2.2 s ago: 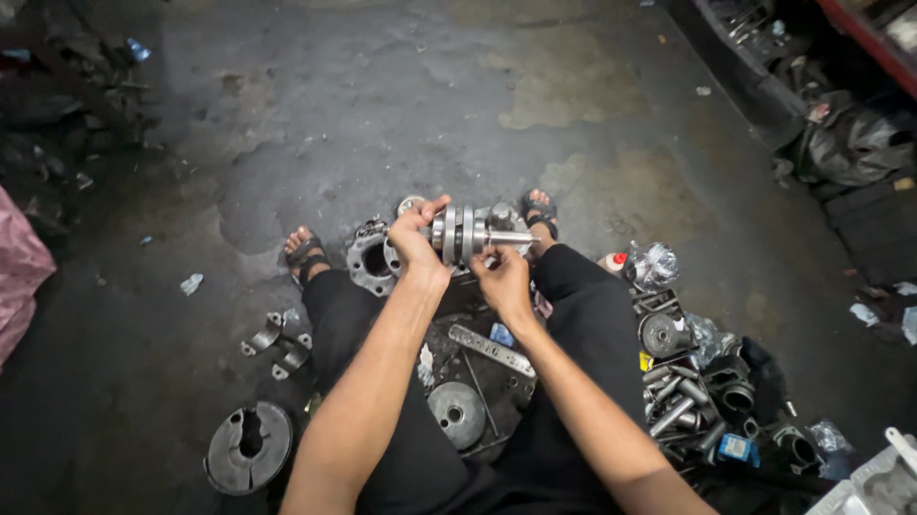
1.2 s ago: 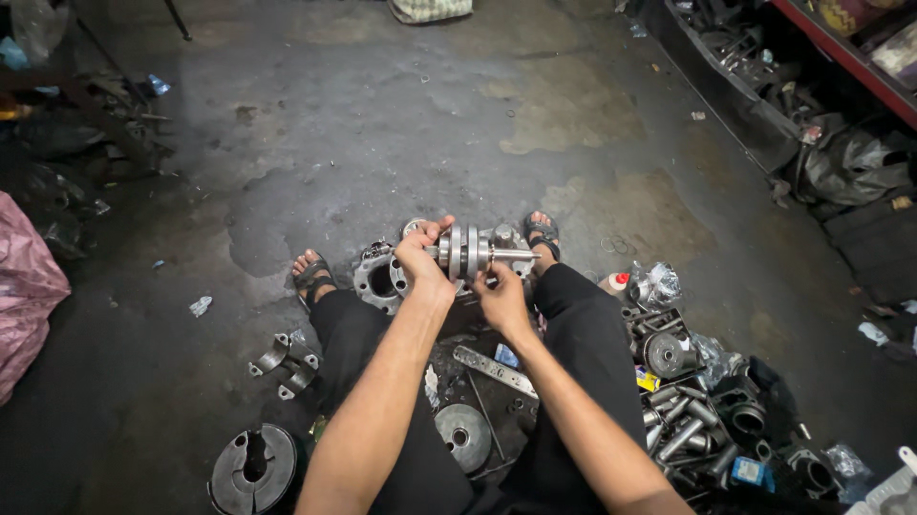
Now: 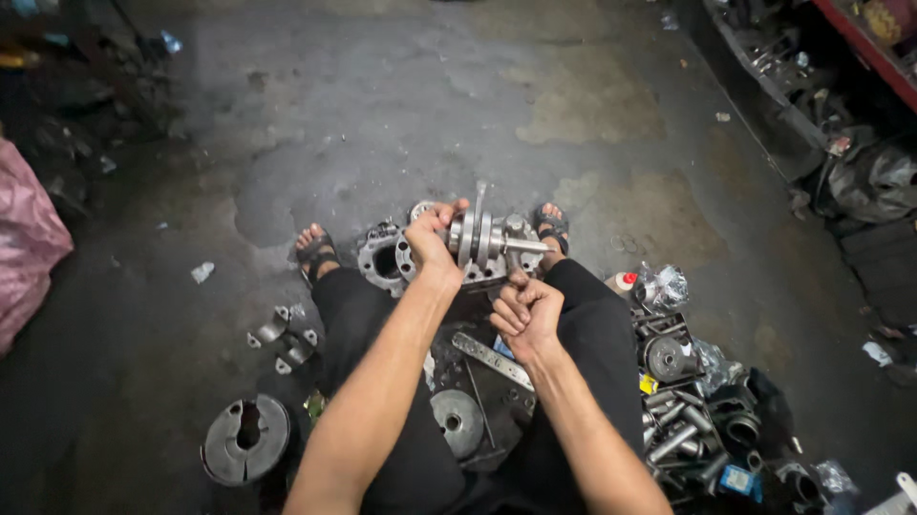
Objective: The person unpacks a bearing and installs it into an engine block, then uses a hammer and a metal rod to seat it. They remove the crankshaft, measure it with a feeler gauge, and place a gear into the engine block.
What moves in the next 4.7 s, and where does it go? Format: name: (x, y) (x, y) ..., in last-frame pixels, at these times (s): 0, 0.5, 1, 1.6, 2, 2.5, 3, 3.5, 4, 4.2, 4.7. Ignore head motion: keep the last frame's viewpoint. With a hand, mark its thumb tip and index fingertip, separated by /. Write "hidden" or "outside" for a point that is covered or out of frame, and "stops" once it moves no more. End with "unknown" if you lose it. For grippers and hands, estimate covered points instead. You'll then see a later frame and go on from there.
steel crankshaft with connecting rod: (477, 236) (473, 241) (477, 240) (462, 236) (447, 233) (439, 231) (446, 234) (434, 228) (439, 235) (441, 236) (457, 257)
left hand: (439, 220)/(443, 218) (436, 223)/(438, 222) (441, 223)/(444, 220) (424, 220)/(425, 219) (407, 221)/(408, 222) (399, 221)/(401, 220) (407, 221)/(408, 220) (394, 220)/(395, 220) (398, 226)/(398, 226) (399, 224)/(400, 225) (417, 234)/(421, 231)
right hand: (516, 290)/(519, 284) (493, 266)/(493, 261) (480, 263)/(483, 261) (474, 286)/(483, 267) (489, 260)/(493, 269) (478, 248)/(454, 255) (455, 266)/(456, 248) (492, 283)/(478, 273) (455, 269)/(466, 240) (481, 271)/(485, 281) (464, 292)/(491, 239)

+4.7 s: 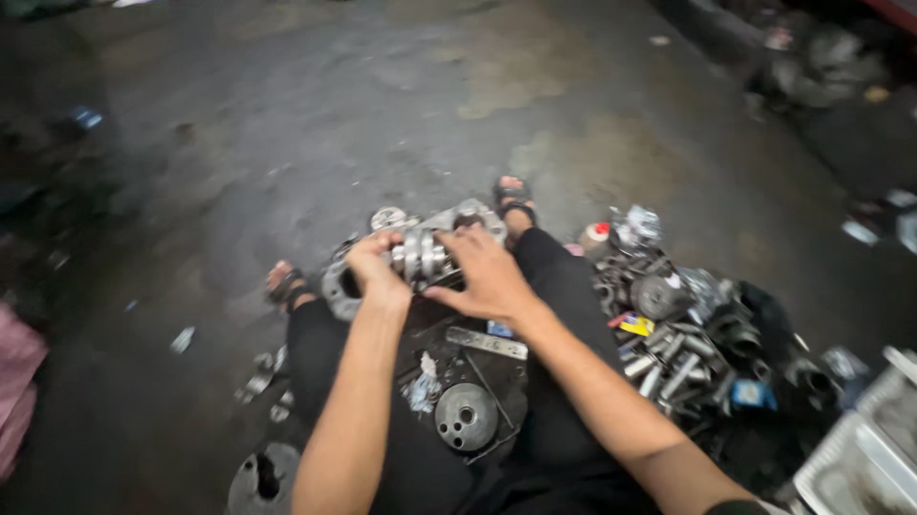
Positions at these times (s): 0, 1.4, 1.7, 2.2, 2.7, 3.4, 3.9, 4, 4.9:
steel crankshaft with connecting rod: (420, 256) (300, 254) (359, 248) (457, 264) (434, 256) (519, 320) (516, 328) (510, 327) (498, 334)
flat metal gauge strip with a hole: hidden hidden hidden (743, 200) (526, 283) (683, 197) (488, 270) (474, 269) (447, 266)
left hand: (377, 244)/(380, 240) (287, 247)/(312, 220) (334, 219)/(361, 190) (422, 253)/(443, 208) (393, 247)/(412, 209) (435, 313)/(460, 253) (438, 309)/(426, 228) (431, 304)/(417, 226) (410, 310)/(413, 246)
right hand: (432, 290)/(444, 231) (872, 383)/(896, 353) (908, 355)/outside (750, 216)/(752, 209) (541, 299)/(535, 279) (706, 232)/(719, 171) (558, 282)/(508, 249) (546, 283)/(496, 251) (506, 287)/(465, 252)

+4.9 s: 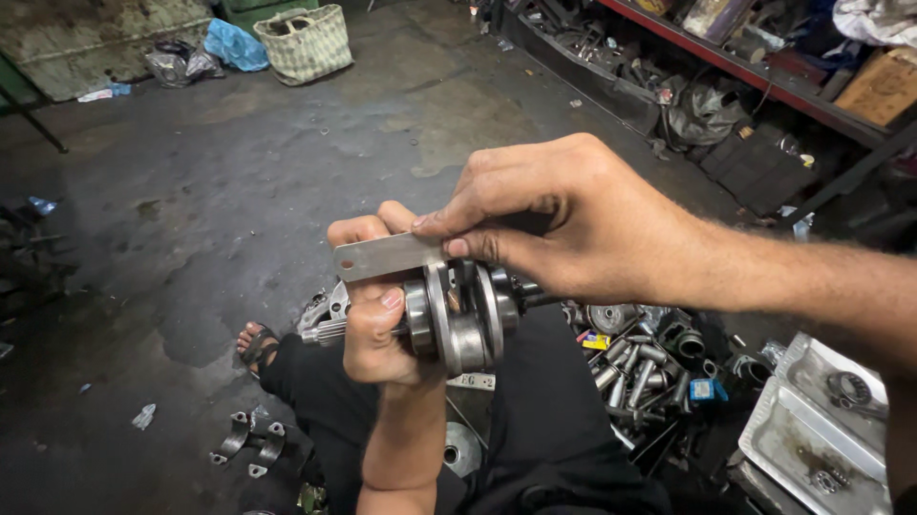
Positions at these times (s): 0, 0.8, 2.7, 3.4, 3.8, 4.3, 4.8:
steel crankshaft with connecting rod: (461, 313) (461, 294) (442, 315) hidden hidden (437, 257) (473, 272)
flat metal gauge strip with a hole: (415, 249) (482, 170) (547, 155) (814, 344) (811, 341) (807, 337) (802, 332)
left hand: (390, 300)/(387, 253) (397, 286)/(389, 236) (382, 317)/(362, 265) unknown
right hand: (460, 261)/(427, 236) (503, 192)/(467, 145) (603, 151)/(588, 106) (797, 342)/(795, 331) (706, 291)/(712, 289) (456, 252)/(411, 275) (497, 271)/(477, 298)

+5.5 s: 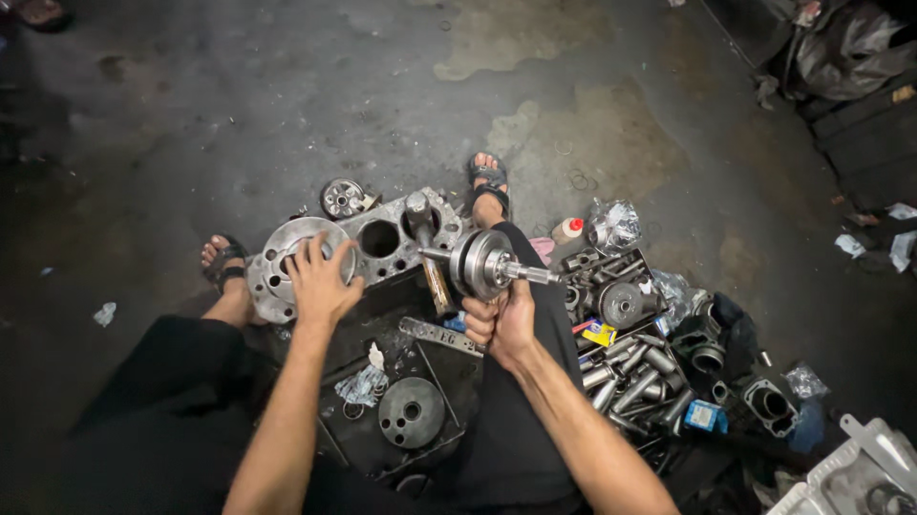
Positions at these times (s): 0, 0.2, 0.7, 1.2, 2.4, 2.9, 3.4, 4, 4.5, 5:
steel crankshaft with connecting rod: (483, 265) (485, 267) (491, 261) (500, 266) (398, 260) (419, 298) (496, 178) (435, 188) (319, 258) (296, 239)
round steel plate with keyhole opening: (308, 260) (301, 265) (301, 265) (301, 265) (313, 261) (328, 253) (322, 259) (325, 260) (311, 268) (291, 279)
hammer with wooden handle: (428, 255) (428, 255) (434, 294) (453, 392) (426, 403) stops
left hand: (361, 280)/(352, 240) (417, 266)/(408, 261) (408, 327)/(412, 317) (428, 406)/(426, 397) (300, 279)/(296, 260) (321, 305)/(315, 290) (321, 312)/(313, 296) (327, 307)/(319, 296) (279, 248)/(300, 220) (242, 243)/(208, 153)
right hand: (513, 262)/(492, 300) (513, 268)/(487, 299) (518, 269)/(493, 297) (527, 265)/(508, 303) (387, 267)/(424, 255) (447, 283)/(440, 323) (533, 194)/(493, 198) (430, 168)/(463, 153) (337, 293)/(347, 273) (529, 230)/(510, 235)

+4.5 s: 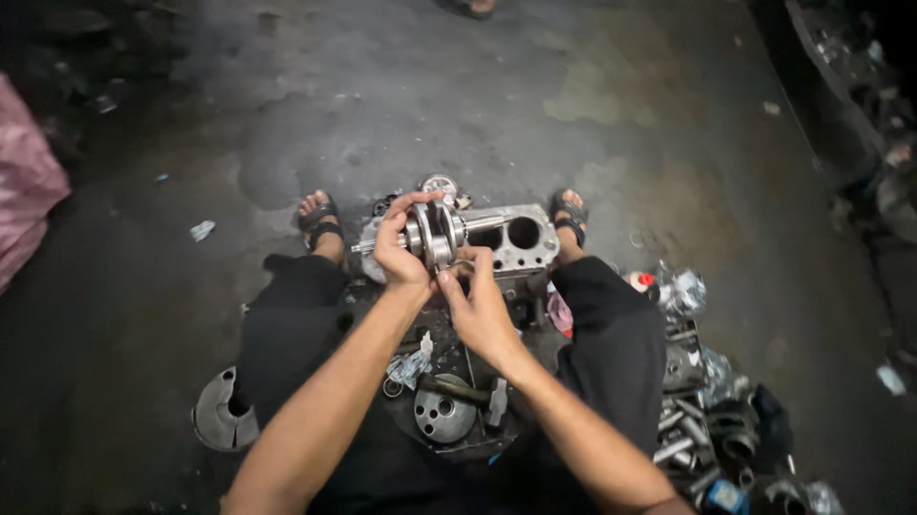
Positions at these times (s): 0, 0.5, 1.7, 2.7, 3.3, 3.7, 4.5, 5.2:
steel crankshaft with connecting rod: (434, 235) (442, 210) hidden (611, 203) (597, 219) (592, 225) (605, 238) (599, 216)
flat metal gauge strip with a hole: hidden hidden hidden hidden (784, 141) (755, 143) (748, 266) (863, 79)
left hand: (402, 215)/(427, 197) (401, 198)/(400, 115) unknown
right hand: (442, 271)/(454, 256) (670, 261)/(642, 262) outside (798, 160)/(819, 100) (699, 162)/(697, 109) (690, 163)/(684, 108) (696, 158)/(714, 82) (779, 115)/(758, 103)

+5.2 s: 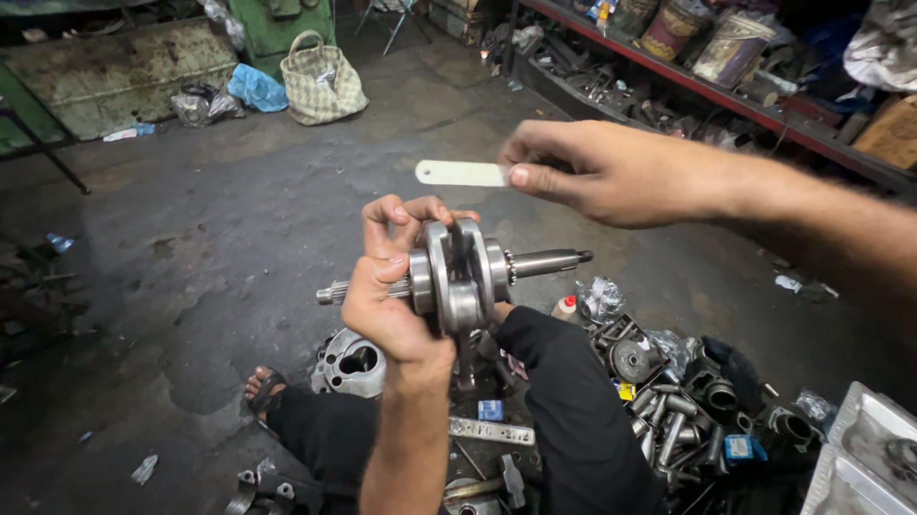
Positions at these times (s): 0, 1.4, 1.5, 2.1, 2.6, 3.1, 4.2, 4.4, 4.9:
flat metal gauge strip with a hole: (480, 175) (454, 216) (455, 216) (456, 218) (455, 212) (456, 213) (455, 214) (439, 220) (446, 225)
right hand: (508, 178)/(508, 171) (493, 228)/(467, 199) (494, 227)/(468, 201) (495, 227)/(472, 201) (499, 220)/(471, 194) (497, 222)/(471, 196) (492, 225)/(467, 193) (500, 237)/(475, 202) (490, 229)/(454, 195)

